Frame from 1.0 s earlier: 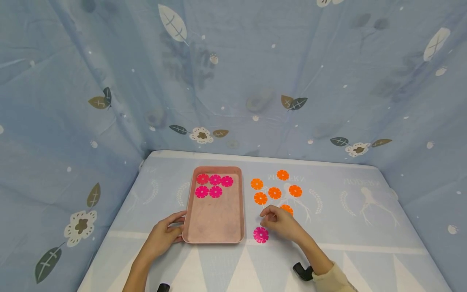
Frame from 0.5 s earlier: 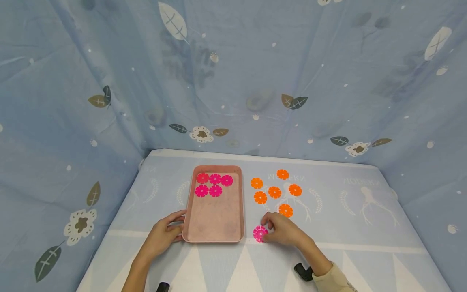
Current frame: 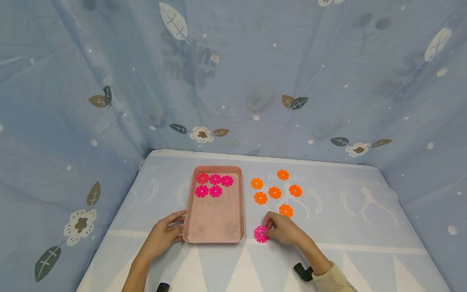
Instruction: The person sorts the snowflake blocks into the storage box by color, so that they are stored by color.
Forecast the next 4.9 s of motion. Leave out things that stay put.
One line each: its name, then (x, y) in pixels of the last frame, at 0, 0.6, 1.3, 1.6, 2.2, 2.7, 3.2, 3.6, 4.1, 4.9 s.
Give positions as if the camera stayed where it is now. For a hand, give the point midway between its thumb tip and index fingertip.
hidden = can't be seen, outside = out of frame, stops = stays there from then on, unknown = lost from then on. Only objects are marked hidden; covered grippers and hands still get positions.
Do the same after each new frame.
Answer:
pink snowflake block: (261, 234) (262, 233) (252, 206) (243, 192) (228, 182) (229, 190) stops
right hand: (262, 232) (263, 227) (255, 202) (245, 189) (231, 179) (230, 184) (230, 184) (238, 179) (257, 183) (285, 201)

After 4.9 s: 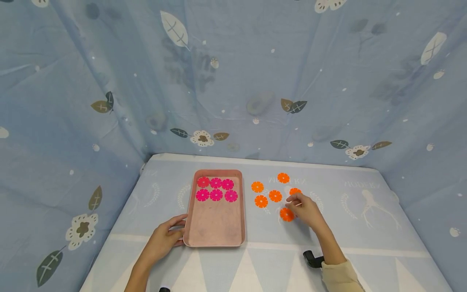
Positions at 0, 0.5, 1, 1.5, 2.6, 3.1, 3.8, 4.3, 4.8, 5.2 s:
orange snowflake block: (287, 214) (287, 214) (286, 214) (287, 216) (266, 205) (238, 195) (206, 201) (202, 209) stops
right hand: (286, 204) (287, 212) (286, 215) (289, 212) (268, 199) (240, 190) (207, 197) (202, 205) (205, 202) (225, 196)

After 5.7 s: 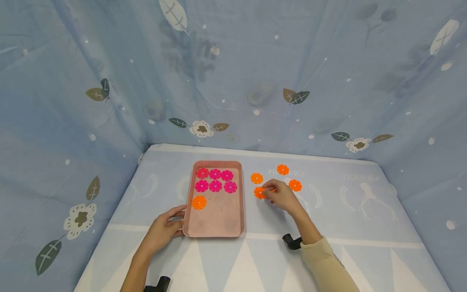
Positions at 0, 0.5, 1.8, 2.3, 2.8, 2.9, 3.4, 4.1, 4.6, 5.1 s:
orange snowflake block: (295, 185) hidden (295, 185) (294, 186) (277, 184) (272, 183) (240, 179) (214, 194) (215, 200) (215, 200)
right hand: (261, 190) (283, 189) (297, 186) (298, 184) (280, 180) (275, 179) (240, 175) (215, 189) (214, 194) (228, 183)

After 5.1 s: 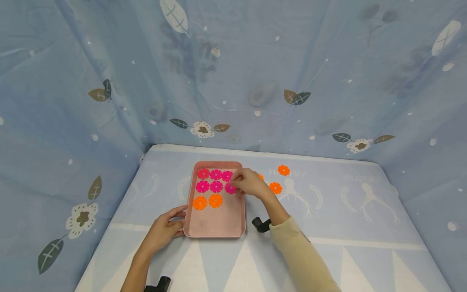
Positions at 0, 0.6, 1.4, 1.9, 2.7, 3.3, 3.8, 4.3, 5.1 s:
orange snowflake block: (275, 188) (275, 188) (275, 188) (275, 188) (275, 189) (257, 183) (234, 184) (227, 195) (230, 201)
right hand: (229, 184) (259, 182) (275, 184) (276, 188) (278, 185) (259, 180) (236, 179) (228, 188) (232, 185)

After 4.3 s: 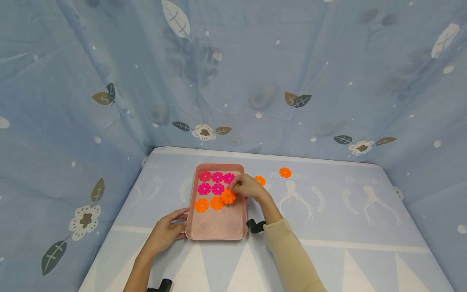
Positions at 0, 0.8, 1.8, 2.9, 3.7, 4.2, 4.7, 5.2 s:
orange snowflake block: (263, 196) (263, 196) (263, 196) (262, 195) (262, 194) (263, 195) (255, 192) (227, 192)
right hand: (230, 190) (234, 186) (261, 185) (262, 194) (263, 193) (265, 189) (257, 187) (228, 187)

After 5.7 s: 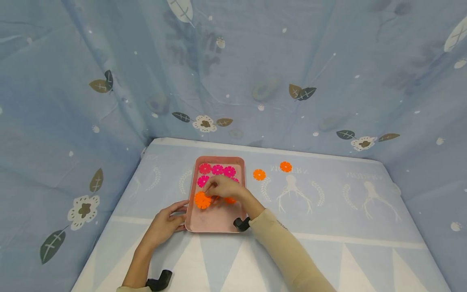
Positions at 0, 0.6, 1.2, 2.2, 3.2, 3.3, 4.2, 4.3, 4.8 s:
orange snowflake block: (204, 200) (202, 215) stops
orange snowflake block: (259, 174) (259, 174) (259, 174) (259, 174) (259, 176) (259, 176) (239, 177) (233, 181) (214, 199)
right hand: (203, 194) (199, 207) (225, 189) (260, 172) (262, 172) (262, 172) (239, 171) (233, 174) (213, 192)

